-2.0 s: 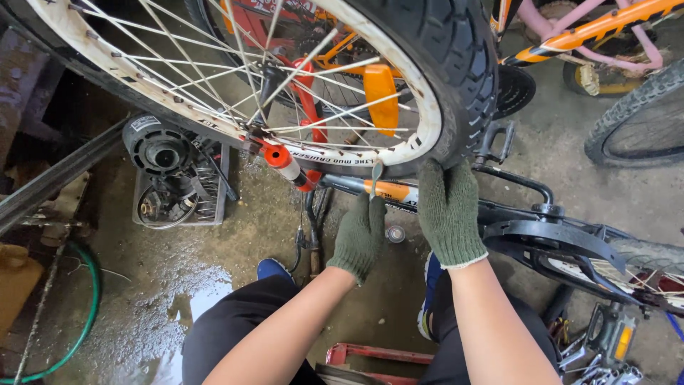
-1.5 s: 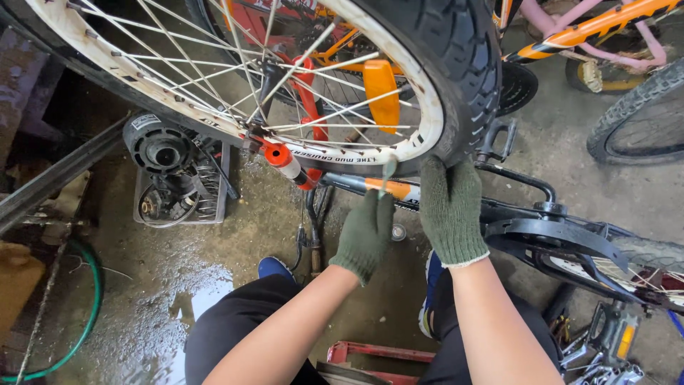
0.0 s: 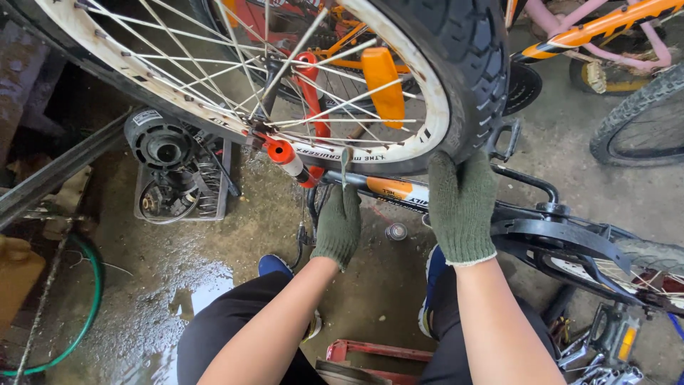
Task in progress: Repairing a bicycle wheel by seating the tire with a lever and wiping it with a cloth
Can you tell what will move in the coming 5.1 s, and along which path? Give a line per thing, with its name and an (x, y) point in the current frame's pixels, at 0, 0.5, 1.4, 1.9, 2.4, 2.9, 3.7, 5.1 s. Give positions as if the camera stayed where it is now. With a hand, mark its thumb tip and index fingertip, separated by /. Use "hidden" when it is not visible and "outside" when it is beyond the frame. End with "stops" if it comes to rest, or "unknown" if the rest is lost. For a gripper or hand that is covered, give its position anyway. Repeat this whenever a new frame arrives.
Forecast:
small pale lever tool: (344, 168) (348, 166) (335, 169) (341, 170) (349, 171) (345, 170) (328, 170) (367, 182)
left hand: (350, 185)/(352, 186) (351, 189)/(350, 183) (343, 188)/(344, 189) (355, 192)/(352, 190) (361, 186)/(359, 189) (365, 199)/(355, 193) (348, 188)/(356, 188) (378, 199)/(379, 204)
right hand: (434, 154)/(454, 133) (399, 160)/(410, 139) (408, 156)/(423, 145) (407, 153)/(426, 139) (411, 150)/(432, 133) (412, 150)/(437, 129) (418, 148)/(445, 138) (397, 156)/(433, 125)

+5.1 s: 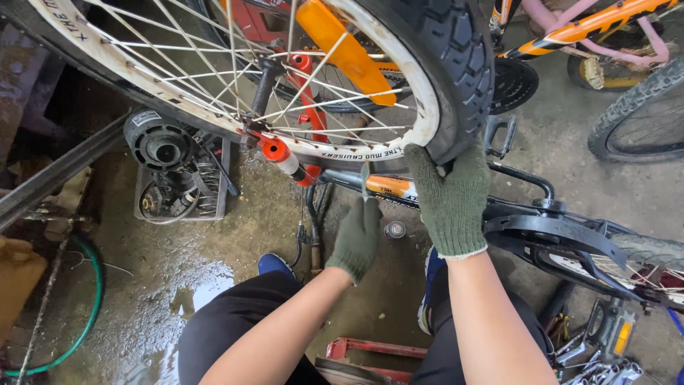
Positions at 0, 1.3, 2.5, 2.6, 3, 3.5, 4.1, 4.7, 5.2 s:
small pale lever tool: (364, 182) (530, 222) outside outside (625, 292) (448, 220) (364, 222) (379, 221) hidden
white-rimmed front bicycle wheel with black tire: (266, 73) (277, 97) stops
left hand: (375, 198)/(376, 203) (504, 250)/(507, 236) outside outside (571, 281)/(578, 254) (454, 239)/(445, 221) (375, 235)/(370, 236) (382, 225)/(379, 237) (494, 263)/(487, 256)
right hand: (393, 155)/(428, 124) (507, 238)/(517, 216) outside outside (573, 285)/(595, 274) (445, 238)/(453, 221) (479, 214)/(493, 187) (513, 227)/(518, 204) outside

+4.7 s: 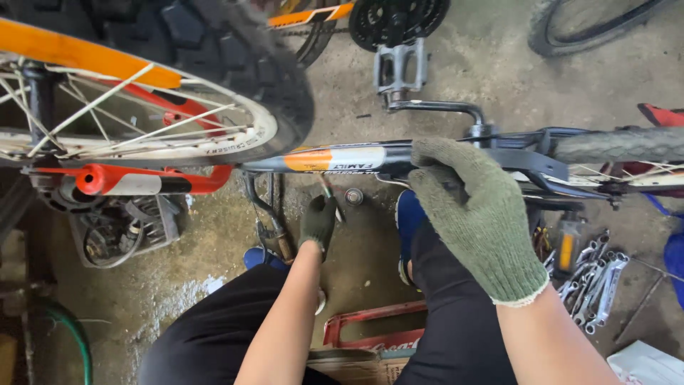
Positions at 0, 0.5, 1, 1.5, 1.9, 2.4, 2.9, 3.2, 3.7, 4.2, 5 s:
red cloth: (663, 114) (663, 114) (663, 114) (663, 114) (663, 114) (663, 114) (663, 114) (663, 120) outside outside (403, 229)
left hand: (332, 197)/(334, 210) (422, 214)/(420, 207) outside outside outside outside outside/(632, 108) (623, 126)/(605, 121) outside outside (288, 279)/(261, 186)
right hand: (420, 175)/(419, 147) outside outside outside outside outside outside outside outside outside (477, 186)/(481, 130)

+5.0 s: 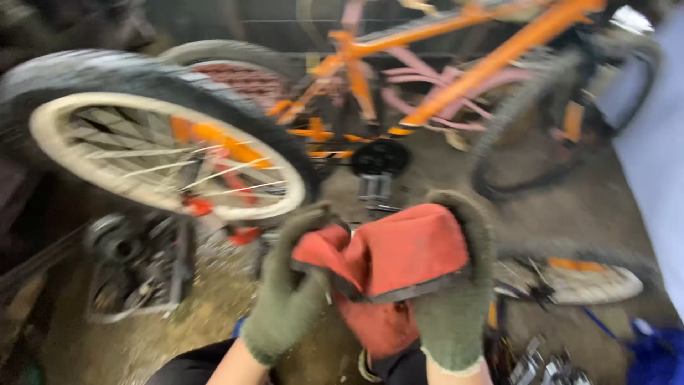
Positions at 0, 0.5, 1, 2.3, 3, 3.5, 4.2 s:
red cloth: (385, 262) (289, 241) (317, 206) (315, 219) (320, 214) (316, 227) (312, 231)
white-rimmed front bicycle wheel with black tire: (166, 144) (166, 144) (178, 164) (170, 166) (172, 167) (166, 166) hidden
left hand: (329, 265)/(318, 218) (261, 242)/(244, 224) (299, 223)/(282, 199) (304, 219)/(301, 201) (311, 206)/(308, 193) (309, 220)/(307, 209) (306, 220)/(304, 216)
right hand: (417, 225)/(415, 200) (316, 212)/(332, 173) (334, 193)/(356, 150) (365, 202)/(379, 177) stops

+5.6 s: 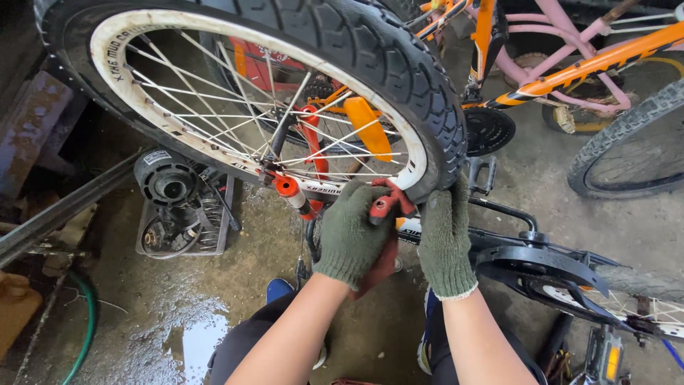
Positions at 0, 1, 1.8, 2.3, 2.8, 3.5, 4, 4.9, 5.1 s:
red cloth: (385, 212) (366, 216) (362, 218) (376, 218) (360, 220) (365, 217) (382, 215) (383, 216) (375, 218)
left hand: (396, 197)/(393, 195) (378, 201)/(373, 200) (368, 202)/(360, 200) (385, 191)/(384, 194) (372, 197)/(364, 192) (368, 203)/(361, 197) (393, 195)/(390, 192) (398, 192)/(397, 193) (377, 201)/(376, 199)

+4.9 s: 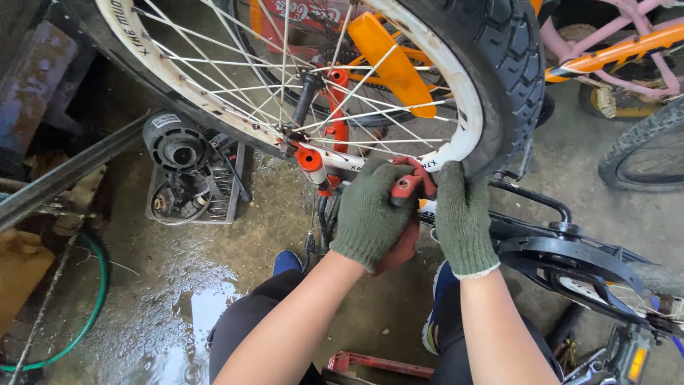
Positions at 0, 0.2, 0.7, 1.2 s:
red cloth: (407, 198) (396, 198) (397, 196) (374, 194)
left hand: (426, 173)/(424, 173) (399, 180)/(398, 178) (406, 180)/(403, 178) (385, 182)/(382, 180)
right hand: (443, 145)/(458, 141) (442, 155)/(460, 147) (446, 159)/(460, 163) (443, 158)/(459, 152)

